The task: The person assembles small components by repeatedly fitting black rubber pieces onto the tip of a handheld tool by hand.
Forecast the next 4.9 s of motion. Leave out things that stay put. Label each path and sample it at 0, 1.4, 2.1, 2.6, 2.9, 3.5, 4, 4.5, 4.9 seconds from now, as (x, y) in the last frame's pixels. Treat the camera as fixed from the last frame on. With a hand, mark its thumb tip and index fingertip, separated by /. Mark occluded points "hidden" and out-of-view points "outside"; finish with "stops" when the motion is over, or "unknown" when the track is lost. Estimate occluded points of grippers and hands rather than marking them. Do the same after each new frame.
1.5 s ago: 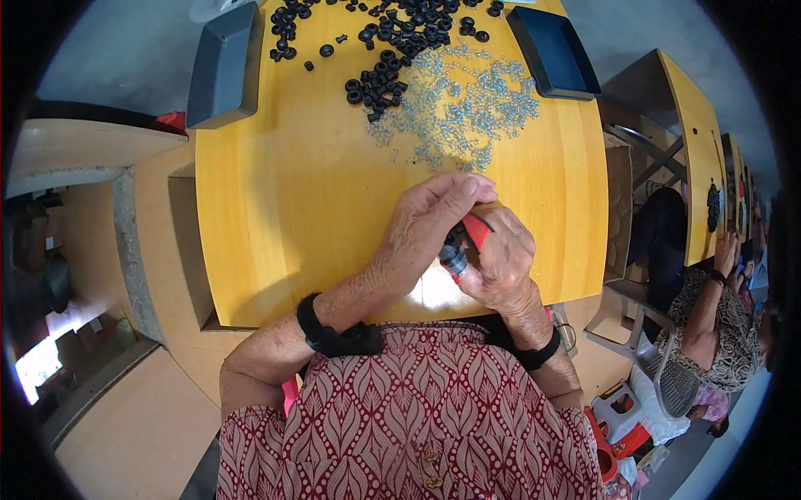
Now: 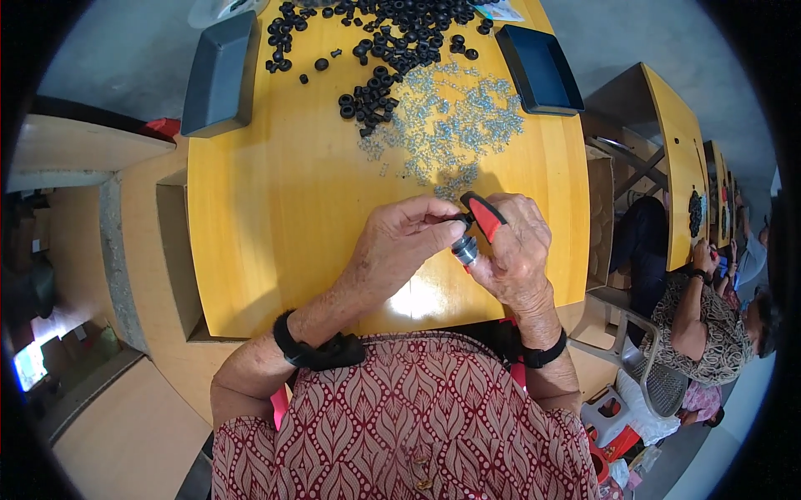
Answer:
black rubber wheel: (464, 220) hidden (471, 230) (475, 208) (488, 186) (526, 141) (539, 104) (565, 64) (589, 62)
left hand: (456, 232)/(461, 216) (489, 217)/(494, 218) (449, 182)/(477, 191) (428, 188)/(455, 194) (423, 191)/(450, 201) (414, 191)/(444, 203) (409, 191)/(438, 205) (417, 197)/(438, 204) (418, 194)/(440, 203)
right hand: (459, 238)/(473, 202) (437, 264)/(447, 252) (454, 233)/(474, 221) (464, 216)/(484, 208) (477, 192)/(501, 178) (506, 149)/(541, 141) (523, 119)/(555, 113) (540, 75)/(593, 61) (572, 71)/(610, 64)

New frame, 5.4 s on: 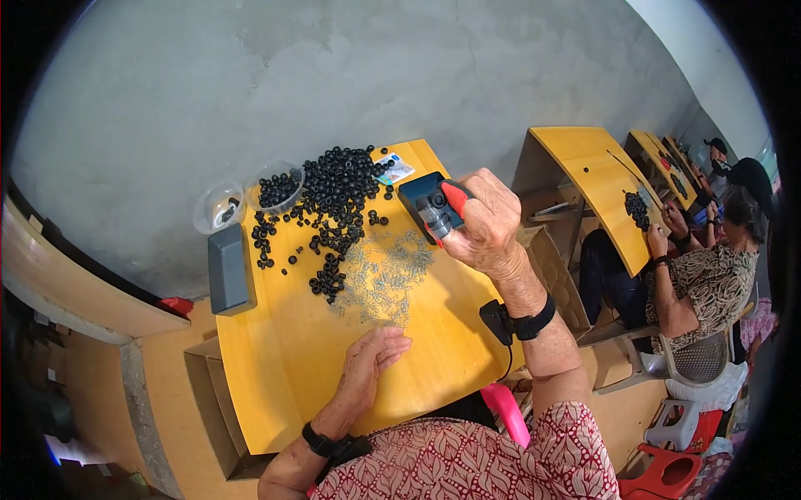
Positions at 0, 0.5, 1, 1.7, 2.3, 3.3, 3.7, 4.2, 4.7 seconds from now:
black rubber wheel: (437, 199) (399, 269) (370, 322) (202, 376) hidden hidden hidden hidden hidden
black rubber wheel: (372, 214) (372, 214) (372, 214) (372, 214) (372, 214) (372, 305) (372, 347) (381, 350) (387, 354)
left hand: (377, 329)/(398, 332) (378, 331)/(399, 333) (359, 327)/(366, 317) (200, 378)/(196, 372) (251, 355)/(254, 343) (348, 340)/(356, 332) (366, 350)/(370, 339) (374, 351)/(377, 341) (381, 354)/(385, 344)
right hand: (436, 210)/(450, 192) (433, 208)/(457, 207) (386, 325)/(390, 314) (414, 310)/(412, 303) (383, 209)/(381, 193) (373, 353)/(370, 339) (381, 362)/(378, 345) (395, 364)/(386, 347) (399, 366)/(398, 354)

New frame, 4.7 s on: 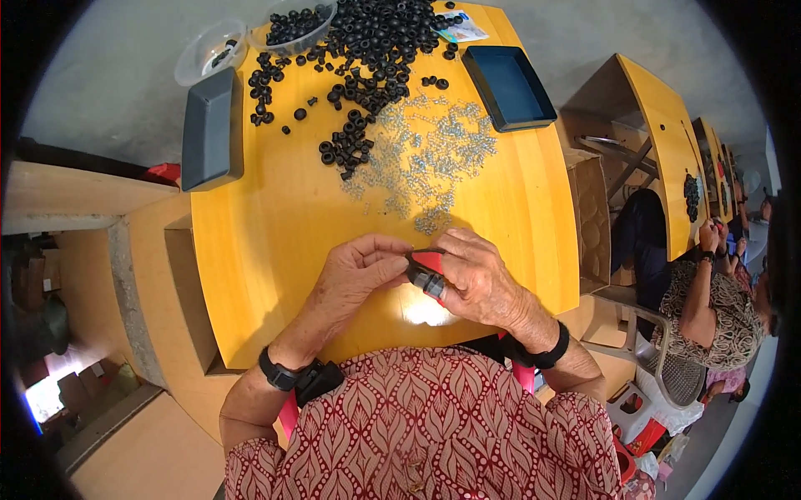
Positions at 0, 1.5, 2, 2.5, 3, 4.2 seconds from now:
black rubber wheel: (409, 262) (381, 255) (381, 254) (389, 246) (421, 253) (423, 255)
small metal spring clip: hidden hidden hidden (474, 203) (432, 263) hidden
left hand: (402, 262)/(408, 247) (378, 256)/(388, 246) (378, 257)/(388, 247) (378, 237)/(392, 237) (410, 248)/(422, 243) (407, 252)/(421, 245)
right hand: (422, 283)/(424, 266) (499, 201)/(502, 181) (502, 213)/(502, 191) (492, 221)/(489, 204) (447, 284)/(447, 261) (442, 284)/(440, 261)

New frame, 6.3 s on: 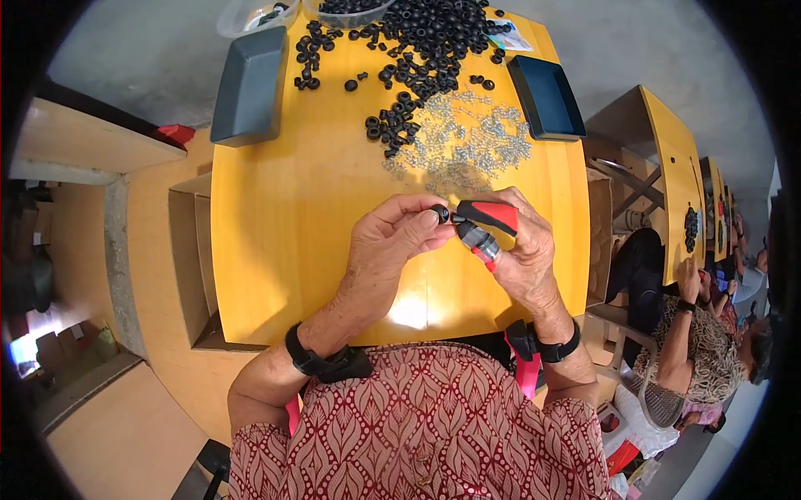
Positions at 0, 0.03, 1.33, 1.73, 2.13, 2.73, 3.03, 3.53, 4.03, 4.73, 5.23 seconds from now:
black rubber wheel: (439, 214) (440, 214) (440, 218) (438, 219) (441, 224) (453, 231) (455, 234) stops
small metal spring clip: (453, 217) (454, 218) hidden hidden hidden (464, 234) hidden hidden hidden (468, 240) (470, 240)
left hand: (427, 215)/(438, 202) (428, 215)/(439, 203) (439, 222)/(443, 209) (439, 224)/(442, 211) (440, 231)/(444, 215) (445, 229)/(457, 223) (441, 232)/(459, 229) stops
right hand: (464, 236)/(467, 211) (466, 236)/(468, 212) (456, 254)/(464, 230) (456, 253)/(467, 232) (474, 261)/(470, 236) (476, 253)/(482, 228) (472, 257)/(477, 233) (471, 258)/(477, 234) (478, 260)/(483, 238) stops

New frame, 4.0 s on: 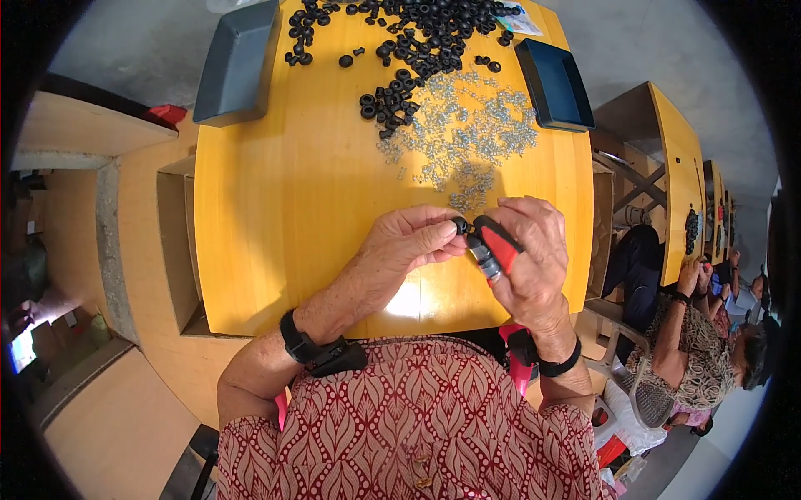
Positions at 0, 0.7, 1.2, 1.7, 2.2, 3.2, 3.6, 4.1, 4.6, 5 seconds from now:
right hand: (481, 251)/(488, 228) (481, 248)/(489, 226) (482, 249)/(489, 225) (480, 253)/(485, 227) (484, 257)/(488, 228) (458, 240)/(473, 215) (458, 242)/(473, 215) (453, 244)/(469, 208) (461, 242)/(473, 212) (458, 246)/(467, 220)

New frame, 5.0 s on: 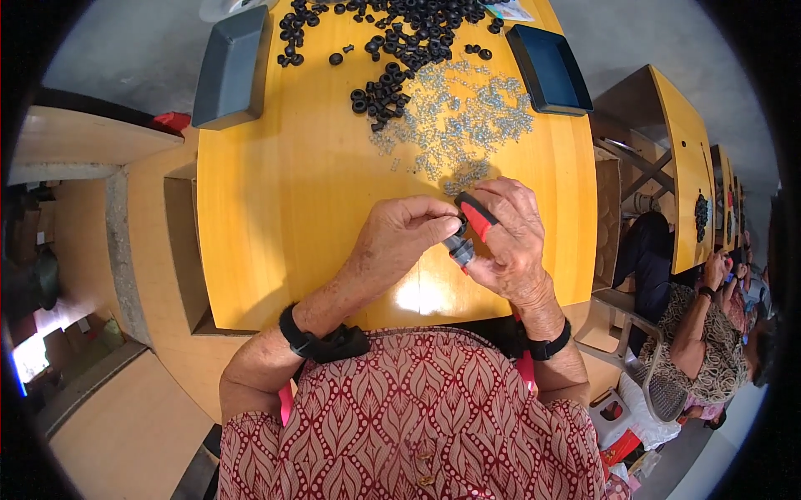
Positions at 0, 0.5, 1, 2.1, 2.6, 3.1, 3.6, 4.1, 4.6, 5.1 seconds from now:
black rubber wheel: (461, 226) (459, 225) (459, 231) (458, 231) (452, 227) (449, 230) (447, 233) (461, 227) (476, 221) (492, 204)
left hand: (452, 223)/(457, 220) (451, 222)/(455, 214) (449, 210)/(458, 217) (454, 214)/(457, 218) (449, 185)/(453, 177) (453, 175)/(482, 182) (441, 162)/(485, 177) (460, 167)/(495, 191) (439, 172)/(471, 184) (437, 181)/(465, 192)
right hand: (458, 236)/(466, 209) (459, 237)/(466, 206) (458, 241)/(467, 212) (457, 239)/(469, 211) (453, 239)/(467, 214) (444, 245)/(449, 227) (450, 240)/(456, 218) (441, 250)/(450, 228) (463, 226)/(480, 209) (481, 208)/(499, 196)

